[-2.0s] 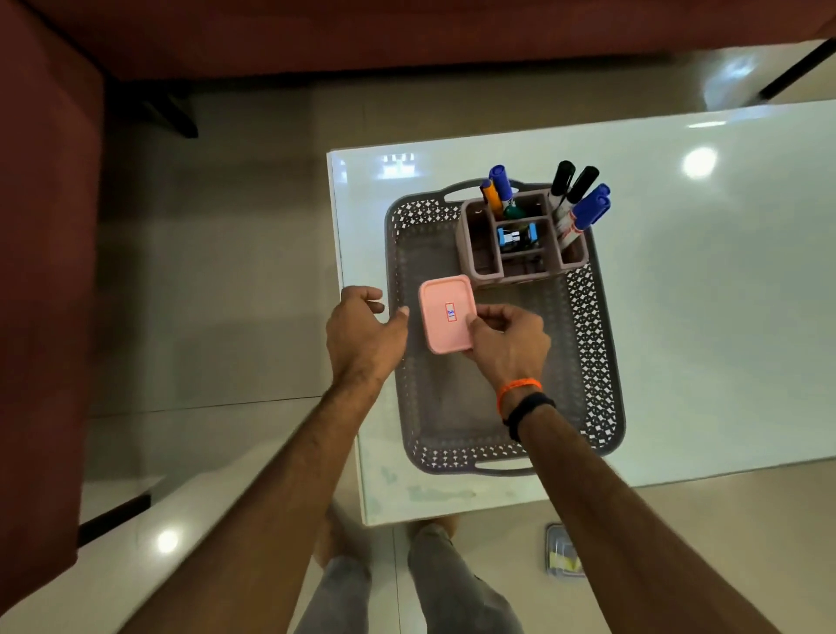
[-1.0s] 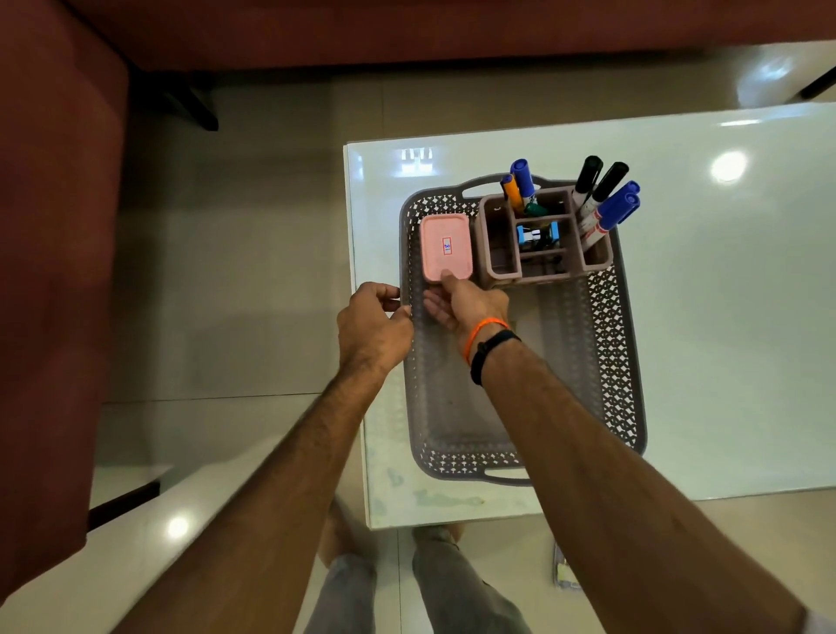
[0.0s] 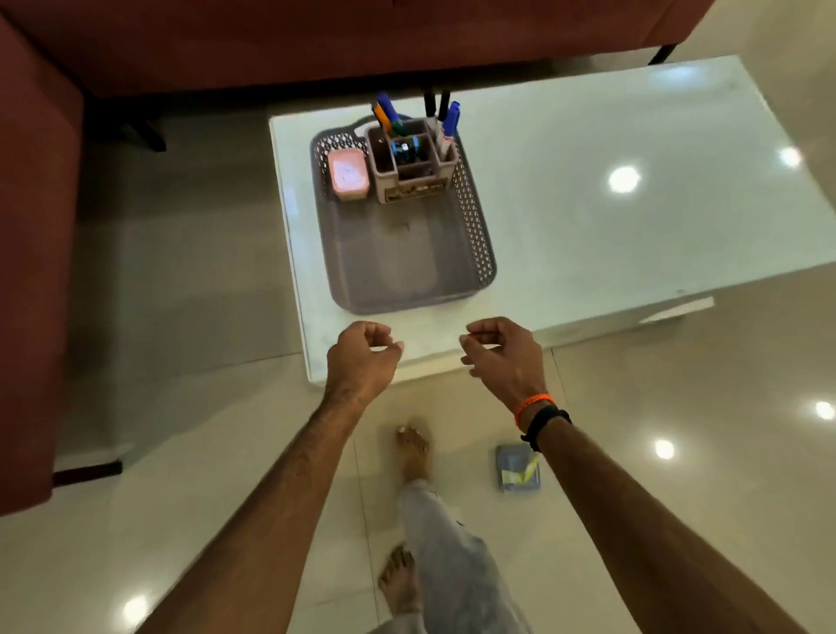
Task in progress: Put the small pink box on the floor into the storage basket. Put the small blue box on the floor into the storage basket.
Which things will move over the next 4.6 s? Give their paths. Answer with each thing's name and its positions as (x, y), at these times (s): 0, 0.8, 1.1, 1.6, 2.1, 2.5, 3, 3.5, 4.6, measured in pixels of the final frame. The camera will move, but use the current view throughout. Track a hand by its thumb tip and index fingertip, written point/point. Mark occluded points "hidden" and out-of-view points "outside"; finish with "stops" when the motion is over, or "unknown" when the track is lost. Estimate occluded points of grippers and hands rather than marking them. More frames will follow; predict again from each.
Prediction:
clear square box with grey-blue lid: (517, 468) (517, 468) (517, 468) (519, 465) (533, 459) (500, 433) (426, 315) (386, 249) (367, 222)
left hand: (400, 341)/(389, 333) (505, 475)/(500, 469) (508, 467)/(490, 456) (516, 467)/(493, 456) (526, 473)/(508, 456) (457, 473)/(452, 427) (383, 323)/(372, 301) (356, 259)/(351, 240) (364, 215)/(350, 212)
right hand: (466, 339)/(468, 334) (552, 477)/(547, 473) (537, 469)/(547, 460) (539, 467)/(547, 458) (563, 472)/(565, 449) (551, 480)/(552, 421) (478, 326)/(475, 308) (421, 252)/(419, 229) (403, 236)/(408, 215)

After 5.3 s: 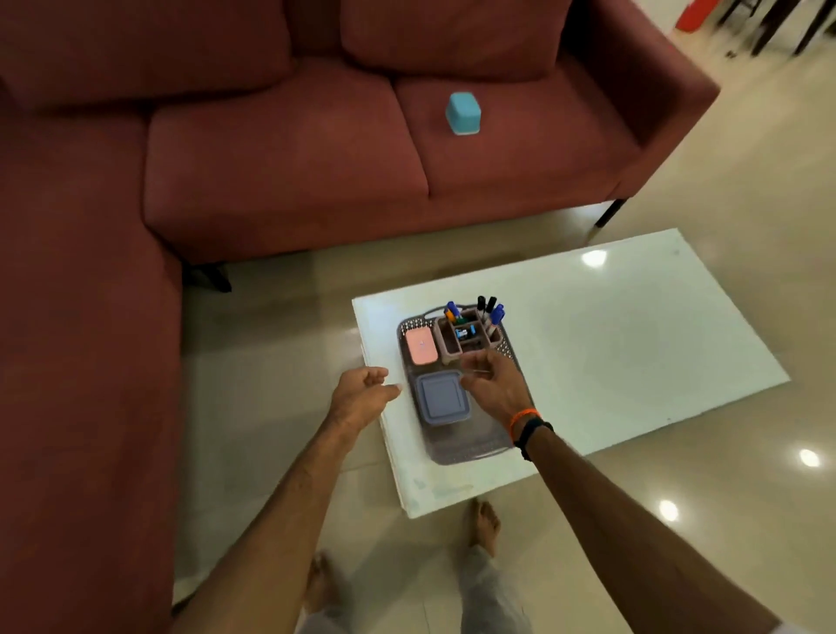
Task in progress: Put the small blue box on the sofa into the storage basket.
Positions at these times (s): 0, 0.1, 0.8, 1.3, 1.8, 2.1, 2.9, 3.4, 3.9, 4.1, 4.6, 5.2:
turquoise box with white lid: (464, 112) (464, 112) (464, 112) (464, 112) (464, 112) (464, 112) (466, 112) (466, 96) (442, 41) (412, 30) (370, 47) (390, 185)
left hand: (400, 387)/(387, 377) (379, 385)/(369, 372) (318, 218)/(315, 209) (335, 100)/(334, 98) (362, 36)/(365, 39) (401, 35)/(403, 39) (457, 101)/(450, 103) (465, 90)/(457, 93) (438, 31)/(431, 44) (404, 4)/(398, 23) (347, 35)/(362, 41) (354, 175)/(383, 153)
right hand: (464, 382)/(463, 363) (442, 376)/(445, 358) (391, 229)/(395, 212) (389, 114)/(395, 107) (404, 59)/(412, 57) (434, 65)/(441, 60) (463, 112)/(476, 132) (465, 92)/(480, 114) (460, 33)/(462, 47) (427, 33)/(437, 51) (395, 58)/(401, 61) (410, 213)/(429, 214)

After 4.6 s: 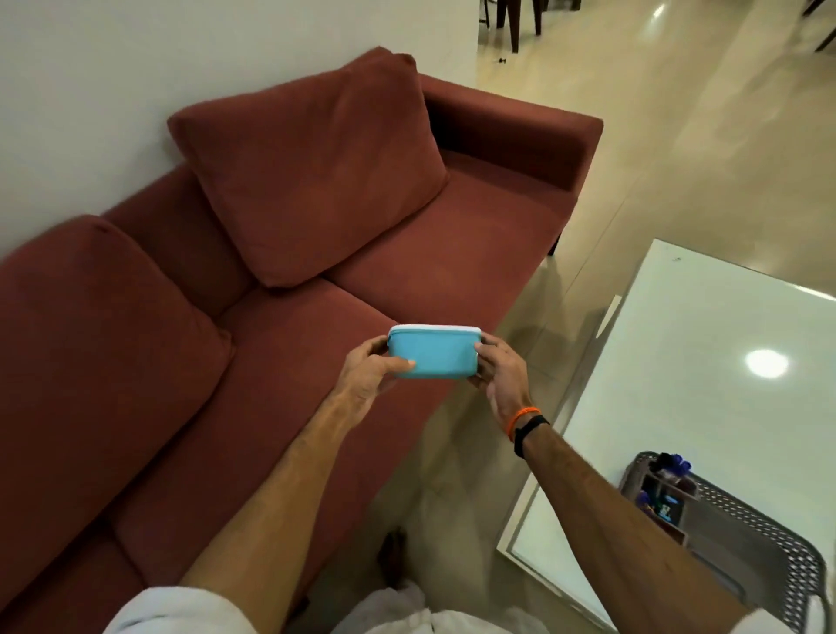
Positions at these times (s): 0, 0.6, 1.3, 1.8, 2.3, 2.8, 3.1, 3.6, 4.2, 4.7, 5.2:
turquoise box with white lid: (434, 352) (636, 519) outside outside (771, 576) (729, 539) (727, 536) (727, 536) (764, 540) (750, 538) (750, 538)
grey perforated storage basket: (725, 543) (725, 543) (725, 543) (725, 543) (725, 543) (725, 543) (725, 543) (725, 543) (725, 543) (725, 543) (716, 557)
left hand: (416, 367)/(407, 344) (650, 584)/(598, 491) outside/(795, 621) outside (786, 588)/(748, 552) (747, 554)/(709, 520) (739, 554)/(702, 521) (743, 557)/(715, 524) (814, 585)/(744, 541) (789, 605)/(745, 599) (722, 633)/(686, 620)
right hand: (475, 348)/(468, 338) (700, 546)/(696, 516) outside outside (831, 600)/(826, 595) (778, 562)/(773, 556) (778, 560)/(772, 556) (767, 574)/(769, 561) (832, 580)/(826, 554) (830, 547)/(803, 520) (749, 508)/(731, 502)

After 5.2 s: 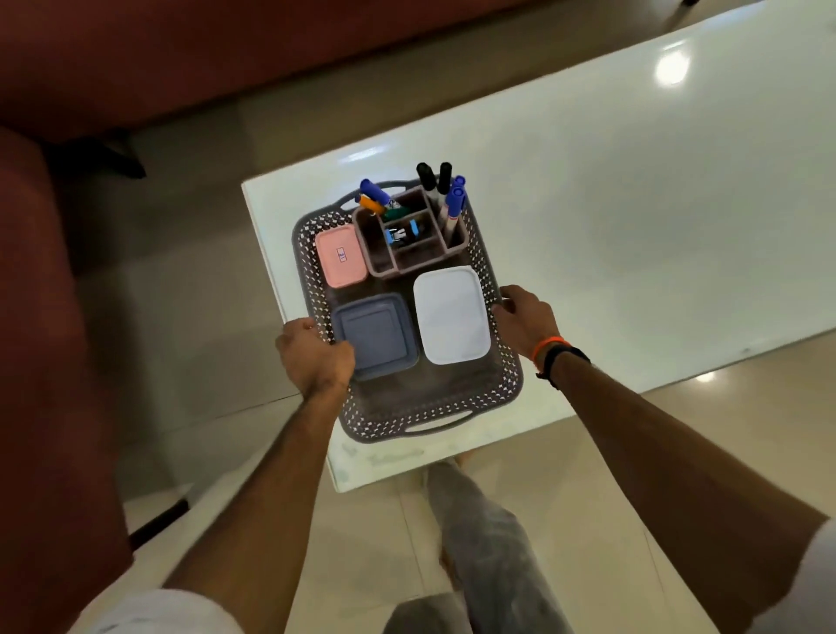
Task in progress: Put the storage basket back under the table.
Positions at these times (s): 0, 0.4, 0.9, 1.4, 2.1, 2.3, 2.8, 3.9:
small pink box: (341, 256) (342, 257) (345, 281) (367, 451) (470, 608) (479, 612) (458, 517) (432, 382)
clear square box with grey-blue lid: (376, 336) (375, 333) (379, 358) (411, 523) outside outside (484, 556) (448, 415)
turquoise box with white lid: (452, 315) (452, 316) (465, 350) (544, 581) outside outside (563, 586) (506, 430)
grey perforated storage basket: (406, 310) (407, 308) (422, 337) (473, 524) outside outside (523, 559) (478, 414)
left hand: (330, 351)/(315, 323) (335, 350)/(328, 337) (335, 392)/(342, 366) (358, 601)/(371, 591) outside outside (460, 597)/(467, 585) (431, 445)/(439, 439)
right hand: (499, 307)/(496, 299) (497, 317)/(487, 304) (516, 350)/(493, 322) (597, 549)/(569, 521) outside outside (587, 561)/(573, 549) (525, 412)/(517, 400)

